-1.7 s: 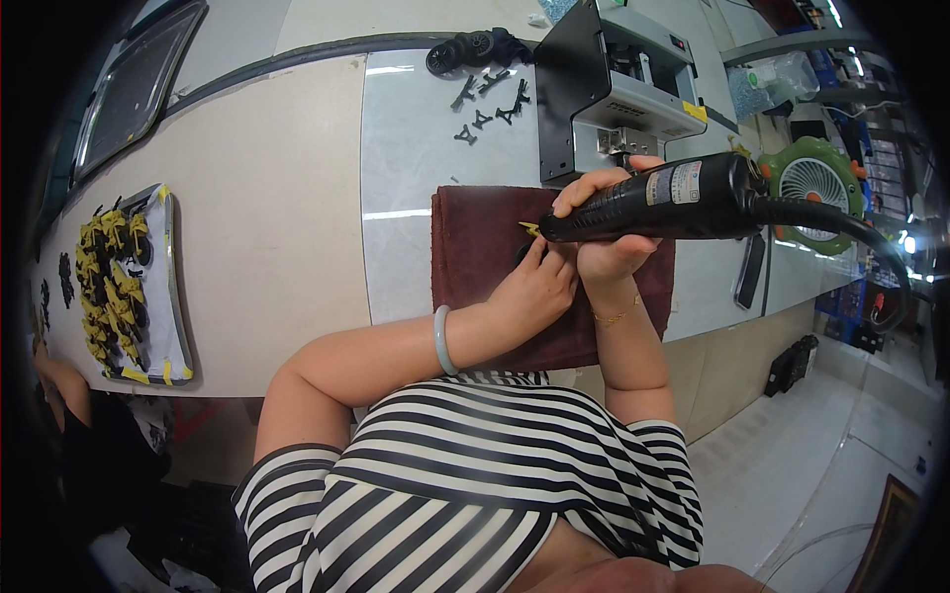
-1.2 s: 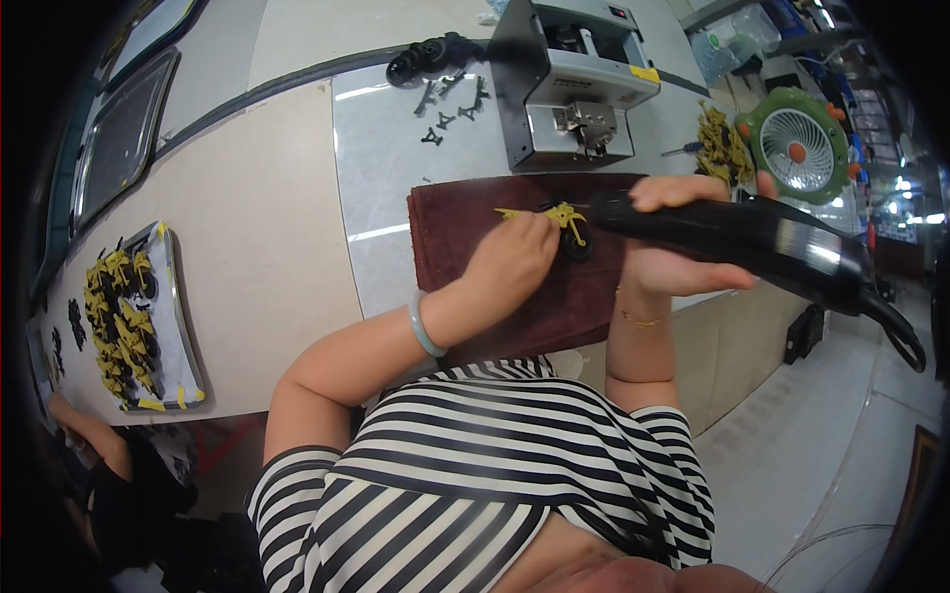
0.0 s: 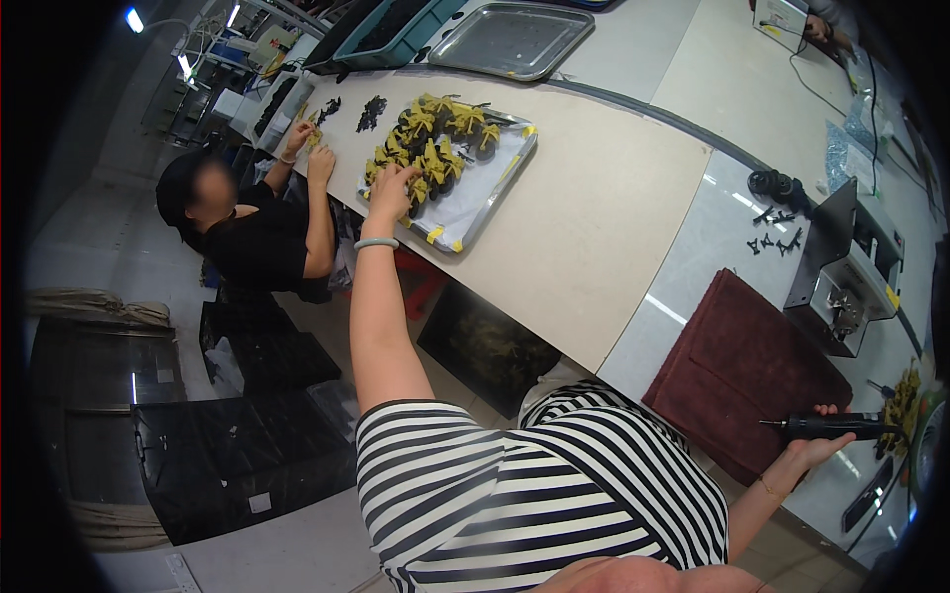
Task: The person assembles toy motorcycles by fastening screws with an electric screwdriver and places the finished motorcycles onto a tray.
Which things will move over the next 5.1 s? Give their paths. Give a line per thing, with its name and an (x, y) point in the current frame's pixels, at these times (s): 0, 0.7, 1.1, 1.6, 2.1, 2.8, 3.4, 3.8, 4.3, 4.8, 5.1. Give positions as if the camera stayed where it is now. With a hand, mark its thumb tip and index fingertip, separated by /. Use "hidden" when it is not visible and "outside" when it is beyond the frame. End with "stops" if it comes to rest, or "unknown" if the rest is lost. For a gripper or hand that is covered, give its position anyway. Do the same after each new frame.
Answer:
black electric screwdriver: (834, 427) (827, 426) (852, 417) (909, 347) (874, 386) (856, 376) (905, 357) (849, 445) (839, 442) (910, 367) (886, 378)
yellow toy motorcycle: (407, 188) (690, 313) (764, 367) stops
left hand: (403, 197)/(417, 175) (673, 313)/(693, 279) (760, 378)/(769, 346) (758, 380)/(769, 361) (758, 379)/(768, 360) (758, 381)/(768, 360) (758, 382)/(769, 360) (757, 382)/(768, 361) (757, 383)/(769, 361) (757, 384)/(771, 360) (740, 378)/(768, 359)
right hand: (853, 435)/(848, 406) (852, 436)/(844, 406) (870, 422)/(865, 400) (914, 371)/(930, 316) (870, 414)/(886, 343) (842, 399)/(856, 336) (902, 391)/(923, 336) (833, 470)/(875, 409) (820, 469)/(860, 405) (911, 394)/(938, 350) (888, 408)/(910, 351)

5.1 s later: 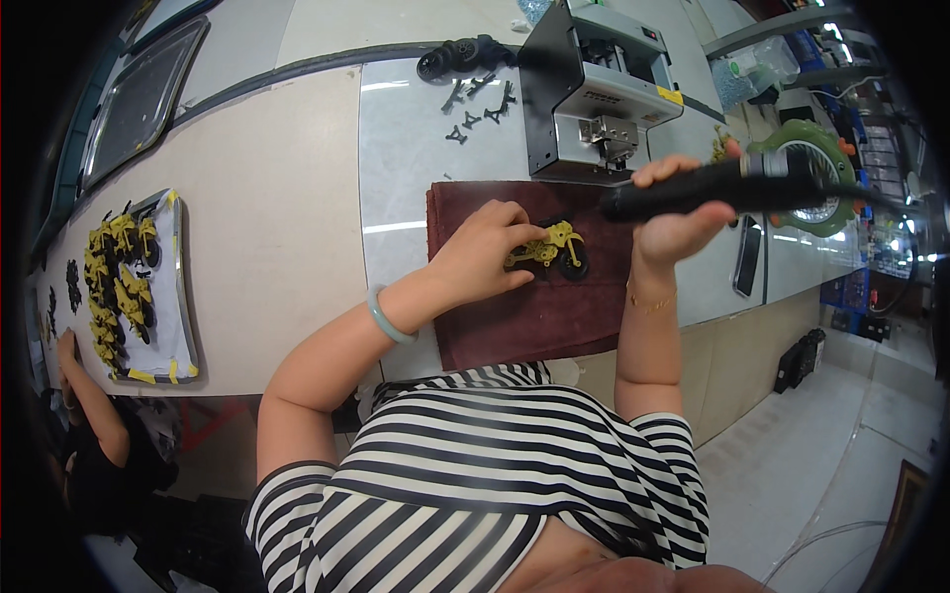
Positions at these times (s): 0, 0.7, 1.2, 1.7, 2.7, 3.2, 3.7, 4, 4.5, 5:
black electric screwdriver: (712, 188) (729, 147) (725, 154) (669, 262) (748, 216) (689, 243) (620, 285) (618, 289) (752, 176) (662, 200)
left hand: (525, 271)/(543, 234) (524, 263)/(534, 230) (522, 261)/(532, 230) (524, 260)/(534, 232) (522, 263)/(533, 233) (521, 262)/(530, 232) (523, 261)/(532, 234) (517, 261)/(531, 234) (531, 279)/(551, 241) (542, 291)/(555, 248)
right hand: (739, 227)/(729, 141) (759, 178)/(748, 99) (747, 194)/(738, 118) (670, 313)/(670, 199) (766, 271)/(785, 173) (725, 304)/(712, 174) (594, 347)/(603, 218) (600, 352)/(596, 231) (777, 221)/(778, 133) (681, 248)/(660, 132)

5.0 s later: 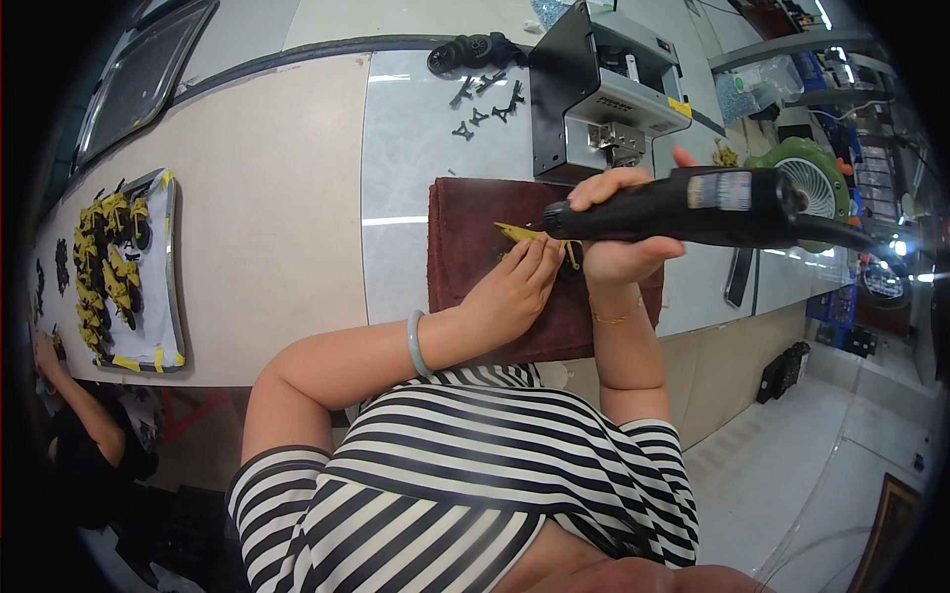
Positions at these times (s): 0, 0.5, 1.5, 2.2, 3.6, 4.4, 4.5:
black electric screwdriver: (672, 209) (613, 196) (655, 247) (646, 244) (654, 242) (734, 138) (732, 139)
yellow toy motorcycle: (540, 243) (518, 240) (547, 236) (314, 336) hidden hidden hidden
yellow toy motorcycle: hidden hidden hidden hidden (381, 221) (558, 241) (558, 244)
left hand: (539, 292)/(555, 250) (539, 296)/(545, 273) (524, 255)/(551, 206) (308, 377)/(315, 313) (360, 255)/(351, 198) (544, 258)/(562, 235) (543, 259)/(562, 237)
right hand: (691, 257)/(672, 142) (607, 249)/(585, 141) (693, 241)/(666, 220) (681, 233)/(657, 213) (684, 236)/(660, 215) (752, 160)/(738, 102) (754, 165)/(738, 100)

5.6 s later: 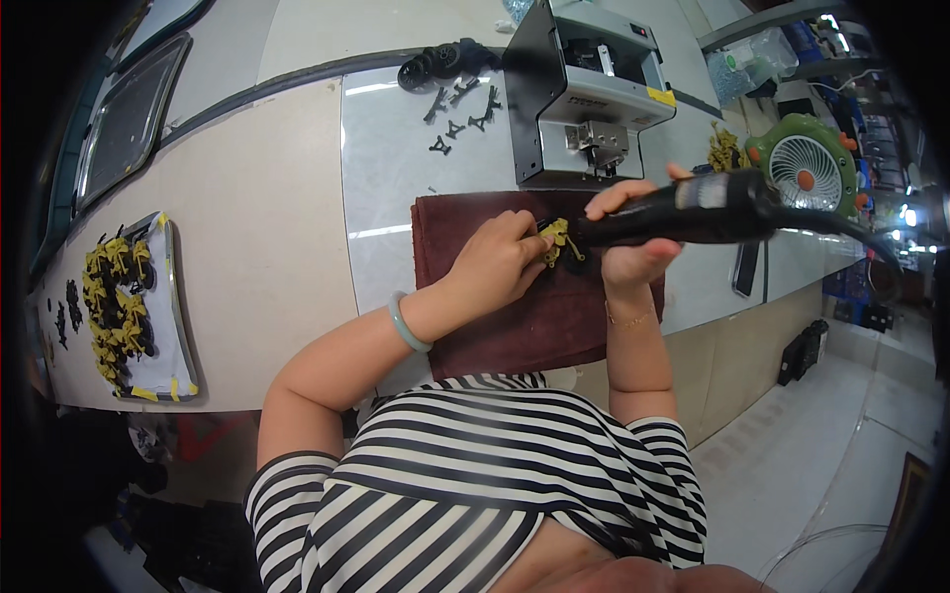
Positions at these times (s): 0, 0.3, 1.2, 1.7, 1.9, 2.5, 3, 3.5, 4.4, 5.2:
black electric screwdriver: (675, 212) (727, 148) (724, 140) (718, 204) (716, 266) (721, 283) (706, 268) (695, 262) (682, 260) (745, 231)
right hand: (676, 257)/(663, 165) (755, 193)/(761, 104) (751, 186)/(746, 87) (724, 249)/(713, 155) (718, 308)/(718, 204) (725, 337)/(730, 222) (707, 310)/(709, 212) (701, 304)/(693, 206) (693, 321)/(687, 191) (770, 304)/(790, 179)

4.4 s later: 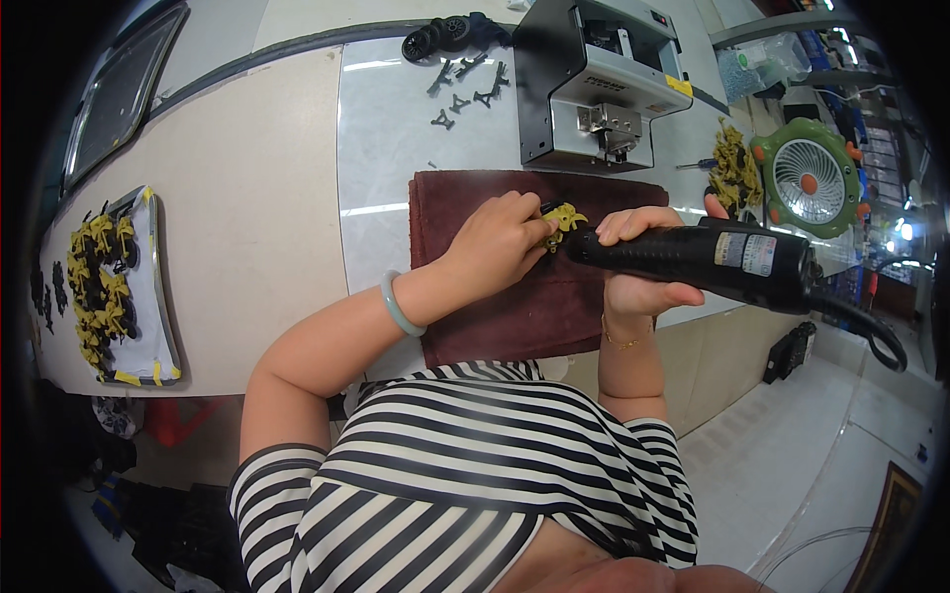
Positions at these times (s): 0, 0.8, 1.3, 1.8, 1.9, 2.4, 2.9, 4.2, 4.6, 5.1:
black electric screwdriver: (695, 258) (759, 233) (725, 202) (651, 261) (644, 271) (655, 285) (743, 147) (720, 274) (674, 225) (655, 216)
yellow toy motorcycle: (552, 228) (557, 229) (552, 231) (547, 224) (548, 223) (547, 225) (554, 230) (554, 232) (561, 233) (483, 241)
left hand: (538, 249)/(552, 228) (540, 250)/(555, 226) (533, 247)/(534, 210) (528, 249)/(534, 218) (527, 247)/(534, 218) (526, 238)/(531, 218) (538, 258)/(551, 231) (536, 267)/(547, 236) (528, 243)/(557, 214) (491, 291)/(496, 142)
right hand: (705, 321)/(701, 187) (782, 309)/(804, 184) (758, 259)/(731, 135) (641, 321)/(649, 184) (623, 338)/(624, 200) (644, 351)/(676, 200) (777, 189)/(758, 98) (732, 353)/(757, 211) (699, 211)/(675, 196) (673, 201)/(653, 199)

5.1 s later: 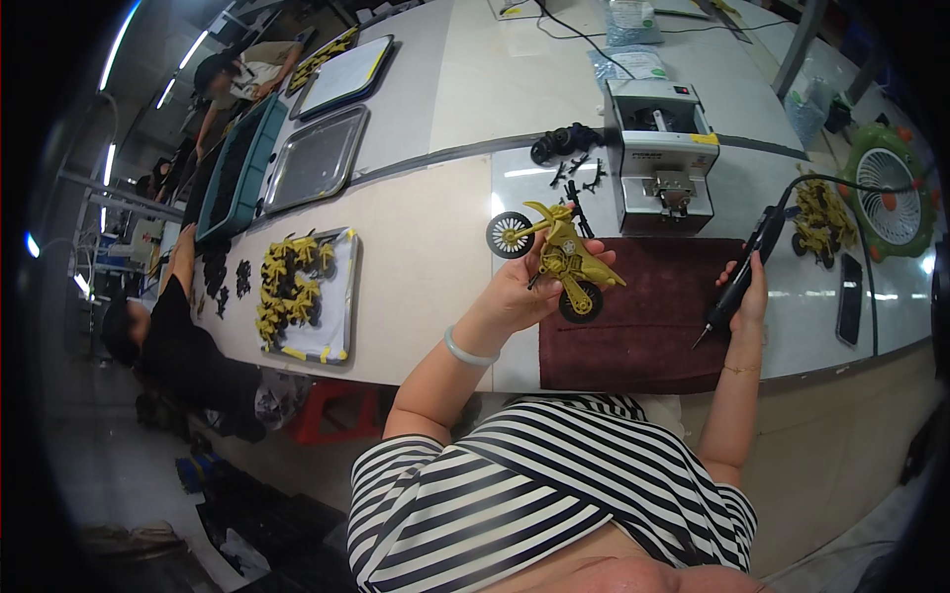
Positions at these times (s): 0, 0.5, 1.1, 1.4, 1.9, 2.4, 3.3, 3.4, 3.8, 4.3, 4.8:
black electric screwdriver: (745, 270) (747, 267) (754, 272) (756, 271) (758, 280) (807, 234) (710, 200) (703, 204) (689, 205) (767, 195) (740, 207)
yellow toy motorcycle: (561, 258) (365, 414) hidden hidden hidden hidden hidden hidden hidden hidden hidden
yellow toy motorcycle: hidden hidden (303, 299) (320, 294) (650, 279) (641, 271) (643, 274) stops
left hand: (563, 285)/(568, 201) (372, 438)/(360, 393) (305, 315)/(297, 296) (326, 299)/(308, 284) (649, 292)/(638, 260) (639, 295)/(638, 258) stops
right hand: (757, 252)/(741, 255) (757, 247)/(744, 243) (764, 254)/(751, 245) (763, 260)/(750, 251) (773, 266)/(758, 255) (818, 228)/(825, 207) (702, 227)/(717, 156) (693, 236)/(711, 161) (675, 240)/(684, 178) (768, 225)/(802, 149) (738, 233)/(747, 167)

